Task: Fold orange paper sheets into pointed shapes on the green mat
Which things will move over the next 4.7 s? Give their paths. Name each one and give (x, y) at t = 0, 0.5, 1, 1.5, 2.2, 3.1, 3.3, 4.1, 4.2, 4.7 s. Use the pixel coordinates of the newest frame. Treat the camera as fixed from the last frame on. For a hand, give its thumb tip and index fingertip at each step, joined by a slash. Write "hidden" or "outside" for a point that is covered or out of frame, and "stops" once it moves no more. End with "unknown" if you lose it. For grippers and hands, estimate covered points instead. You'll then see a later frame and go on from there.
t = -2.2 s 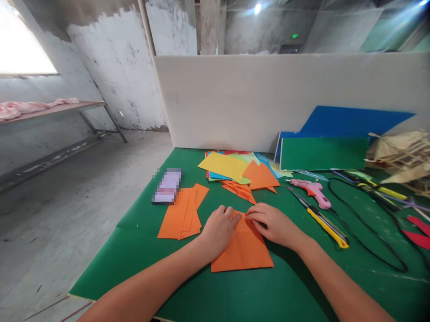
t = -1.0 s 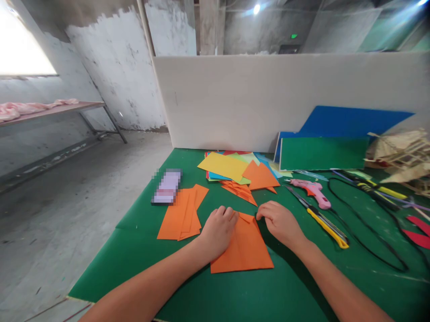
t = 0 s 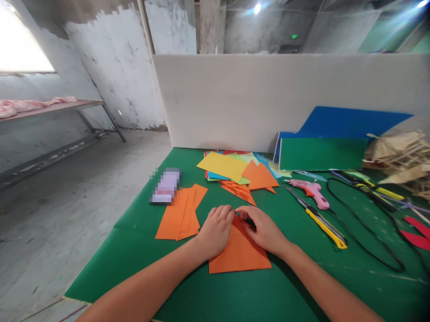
left hand: (227, 223)/(235, 215) (228, 221)/(232, 216) (229, 223)/(226, 206) (229, 223)/(230, 208) (221, 214)/(227, 204) (218, 214)/(217, 208) (218, 214)/(218, 210) (219, 216)/(220, 223) stops
right hand: (245, 223)/(236, 214) (241, 225)/(237, 229) (242, 225)/(237, 229) (242, 226)/(237, 228) (242, 227)/(232, 224) (244, 229)/(225, 217) (245, 229)/(225, 218) (244, 228)/(228, 215) stops

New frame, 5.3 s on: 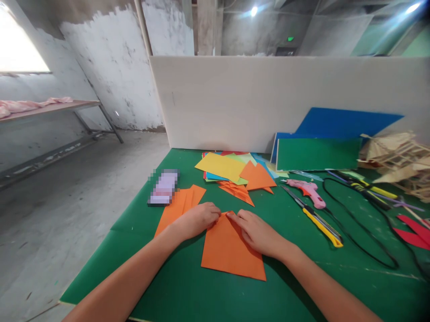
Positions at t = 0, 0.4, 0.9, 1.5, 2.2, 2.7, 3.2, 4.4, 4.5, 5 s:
left hand: (213, 219)/(215, 228) (215, 219)/(217, 226) (214, 218)/(215, 226) (214, 218)/(217, 225) (211, 218)/(211, 229) (209, 222)/(213, 228) (220, 220)/(229, 212) (220, 221)/(214, 219) (218, 221)/(218, 220) (229, 227)/(227, 230)
right hand: (241, 228)/(226, 216) (242, 228)/(226, 216) (242, 229)/(226, 214) (242, 228)/(227, 213) (241, 228)/(227, 213) (241, 227)/(227, 213) (243, 226)/(232, 205) (244, 226)/(231, 210) stops

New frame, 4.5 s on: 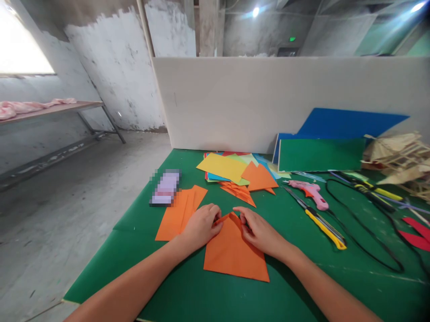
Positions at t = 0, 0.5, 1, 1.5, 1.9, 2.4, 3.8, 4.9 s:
orange paper sheet with pointed tip: (233, 247) (233, 247) (234, 247) (235, 249) (235, 249) (235, 248) (247, 248) (226, 235)
left hand: (219, 222)/(219, 221) (230, 228)/(228, 231) (228, 226)/(229, 224) (228, 227)/(227, 231) (227, 226)/(227, 230) (227, 227)/(227, 231) (232, 248)/(222, 242) (236, 246)/(225, 237)
right hand: (245, 227)/(233, 211) (244, 227)/(233, 210) (245, 227)/(233, 210) (243, 225)/(231, 217) (244, 226)/(232, 216) (244, 225)/(231, 215) (244, 222)/(239, 206) (241, 244)/(233, 215)

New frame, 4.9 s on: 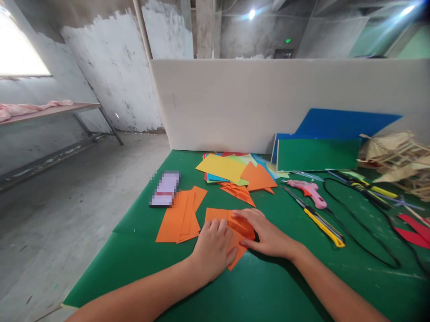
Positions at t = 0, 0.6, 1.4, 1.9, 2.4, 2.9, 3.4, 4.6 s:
left hand: (237, 246)/(225, 237) (238, 242)/(232, 226) (241, 235)/(234, 209) (242, 235)/(236, 211) (242, 236)/(236, 211) (242, 236)/(236, 212) (241, 236)/(236, 214) (241, 236)/(236, 221)
right hand: (242, 244)/(233, 215) (247, 226)/(241, 204) (242, 221)/(237, 224) (241, 226)/(233, 227) stops

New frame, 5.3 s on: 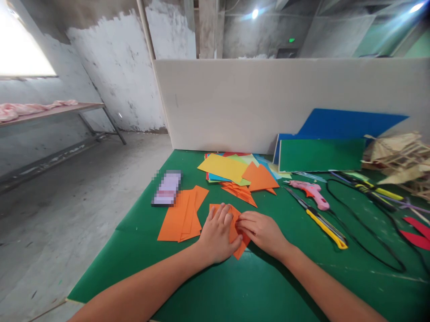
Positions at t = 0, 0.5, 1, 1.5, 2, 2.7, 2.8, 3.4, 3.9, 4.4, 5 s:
left hand: (241, 236)/(236, 219) (243, 236)/(239, 214) (242, 237)/(240, 217) (241, 238)/(238, 221) (242, 239)/(234, 226) (242, 237)/(235, 220) (241, 237)/(235, 220) (244, 238)/(242, 213) stops
right hand: (240, 226)/(236, 229) (240, 227)/(236, 230) (242, 229)/(237, 232) (239, 226)/(237, 231) (255, 216)/(257, 226) (245, 228)/(244, 211) (243, 227)/(242, 210) (253, 209)/(247, 208) (251, 217)/(244, 219) stops

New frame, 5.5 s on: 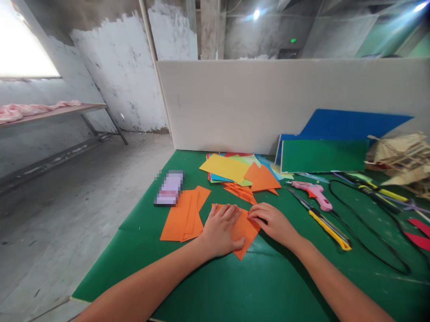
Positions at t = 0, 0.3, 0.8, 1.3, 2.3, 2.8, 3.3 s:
right hand: (253, 217)/(248, 220) (253, 217)/(248, 221) (256, 213)/(246, 215) (250, 216)/(235, 206) (258, 213)/(250, 201) (248, 220)/(239, 206) (247, 221)/(242, 223)

